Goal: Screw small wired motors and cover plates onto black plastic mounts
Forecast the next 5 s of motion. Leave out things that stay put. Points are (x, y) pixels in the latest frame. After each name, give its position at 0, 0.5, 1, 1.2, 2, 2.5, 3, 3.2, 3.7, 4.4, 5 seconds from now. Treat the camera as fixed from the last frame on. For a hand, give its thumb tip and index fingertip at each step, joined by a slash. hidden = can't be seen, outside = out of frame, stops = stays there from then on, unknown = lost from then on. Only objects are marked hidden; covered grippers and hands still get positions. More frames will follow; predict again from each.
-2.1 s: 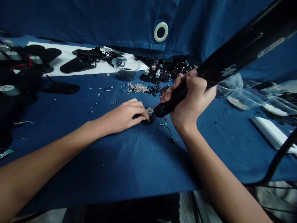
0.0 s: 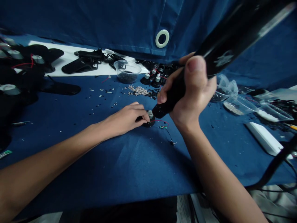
black electric screwdriver: (213, 62) (222, 116) (205, 128) (200, 131) (211, 125) stops
wired motor on round black mount: (150, 118) (149, 116) (148, 116) (148, 116) (148, 114) (150, 120) (149, 120) (149, 119) (149, 120) (149, 120) (137, 120)
oblong black cover plate: (62, 89) (62, 89) (62, 89) (62, 89) (69, 74) (113, 113) (125, 117) (136, 122) (137, 120) (144, 122) (151, 123)
left hand: (147, 120)/(148, 123) (144, 121)/(146, 121) (142, 119)/(144, 120) (145, 116)/(143, 117) (83, 83)/(85, 74) (107, 127)/(106, 118) (126, 124)/(131, 118) (132, 130)/(139, 125) (134, 129)/(142, 124) (145, 121)/(155, 117) (145, 118)/(131, 118)
right hand: (204, 54)/(186, 69) (223, 100)/(217, 107) unknown

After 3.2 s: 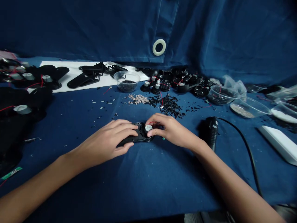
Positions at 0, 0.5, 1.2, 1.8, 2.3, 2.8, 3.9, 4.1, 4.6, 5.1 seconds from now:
black electric screwdriver: (212, 133) (212, 133) (212, 133) (212, 133) (212, 143) hidden (199, 88) (201, 90) (201, 93) (201, 107)
wired motor on round black mount: (148, 131) (148, 131) (148, 131) (135, 132) (133, 135) stops
oblong black cover plate: (134, 134) (135, 132) (142, 134) (150, 135) stops
left hand: (131, 143)/(137, 137) (133, 142)/(141, 136) (143, 133)/(153, 129) (142, 130)/(129, 131) (143, 147)/(142, 120) (140, 146)/(142, 126) (131, 86)/(131, 86) (130, 84)/(131, 85) (134, 82)/(131, 83) (134, 84)/(137, 81)
right hand: (148, 134)/(148, 128) (148, 133)/(147, 128) (143, 145)/(145, 129) unknown

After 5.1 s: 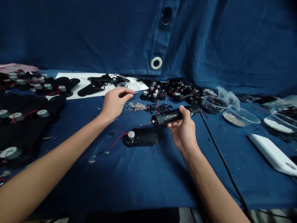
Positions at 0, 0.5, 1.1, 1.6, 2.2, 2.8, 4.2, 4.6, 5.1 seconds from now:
black electric screwdriver: (174, 116) (168, 121) (165, 121) (164, 120) (172, 122) (183, 123) (151, 93) (153, 94) (156, 93)
left hand: (132, 96)/(135, 93) (139, 120)/(140, 122) (139, 122)/(139, 123) (138, 121)/(135, 126) (141, 142)/(141, 124) (146, 146)/(146, 129) (146, 146)/(142, 133) stops
right hand: (182, 106)/(178, 113) (181, 108)/(176, 114) (178, 110)/(173, 115) (176, 110)/(171, 116) (186, 111)/(178, 117) (198, 111)/(185, 114) (132, 103)/(141, 93) (137, 103)/(133, 98) (140, 103)/(132, 102)

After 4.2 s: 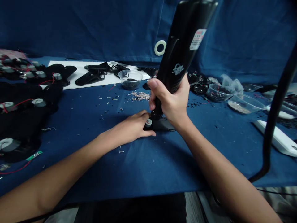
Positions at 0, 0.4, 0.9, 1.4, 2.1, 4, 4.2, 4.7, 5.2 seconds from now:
black electric screwdriver: (176, 62) (178, 62) (180, 62) (179, 64) (185, 69) hidden (209, 120) (210, 123) (210, 123)
oblong black cover plate: (161, 125) (161, 125) (161, 125) (161, 125) (161, 125) (74, 91) (73, 92) (71, 94) (71, 94)
wired motor on round black mount: (148, 84) (148, 84) (148, 84) (148, 84) (148, 84) (148, 84) (148, 84) (149, 77) (150, 69)
left hand: (156, 134)/(151, 122) (155, 134)/(151, 120) (155, 135)/(151, 121) (155, 135)/(150, 122) (157, 133)/(155, 120) (78, 99)/(64, 97) (100, 91)/(86, 87) (153, 81)/(152, 80) (152, 68)/(150, 65)
right hand: (150, 78)/(155, 71) (157, 77)/(145, 78) (161, 78)/(143, 83) (159, 76)/(148, 77) (152, 116)/(152, 115) unknown

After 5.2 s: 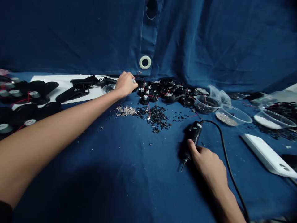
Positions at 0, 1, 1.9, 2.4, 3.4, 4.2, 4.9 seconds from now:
wired motor on round black mount: (134, 84) (140, 156) (131, 158) (124, 147) (128, 143) stops
left hand: (134, 83)/(133, 80) (141, 157)/(150, 152) (118, 145)/(119, 147) (120, 152)/(126, 138) (125, 155)/(133, 140) (127, 152)/(132, 141) (127, 151)/(132, 139)
right hand: (188, 141)/(192, 156) (201, 143)/(201, 154) (131, 162)/(125, 154) (127, 136)/(131, 135) (154, 122)/(154, 121) (130, 149)/(130, 149) (130, 153)/(130, 151)

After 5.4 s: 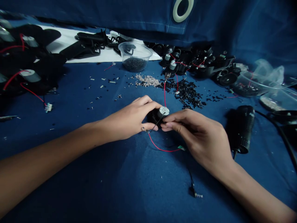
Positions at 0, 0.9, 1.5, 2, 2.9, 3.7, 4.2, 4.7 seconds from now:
black electric screwdriver: (244, 129) (244, 129) (244, 129) (244, 129) (244, 129) (243, 127) (262, 118) outside
left hand: (155, 126)/(164, 112) (156, 125)/(163, 113) (156, 125)/(163, 112) (157, 126)/(165, 112) (156, 125)/(166, 113) (153, 78)/(151, 74) (153, 74)/(151, 71) (150, 72)/(149, 72)
right hand: (171, 125)/(166, 124) (166, 124)/(162, 125) (165, 126)/(161, 128) (167, 131)/(162, 129) (177, 132)/(172, 129) (241, 113)/(255, 120) unknown

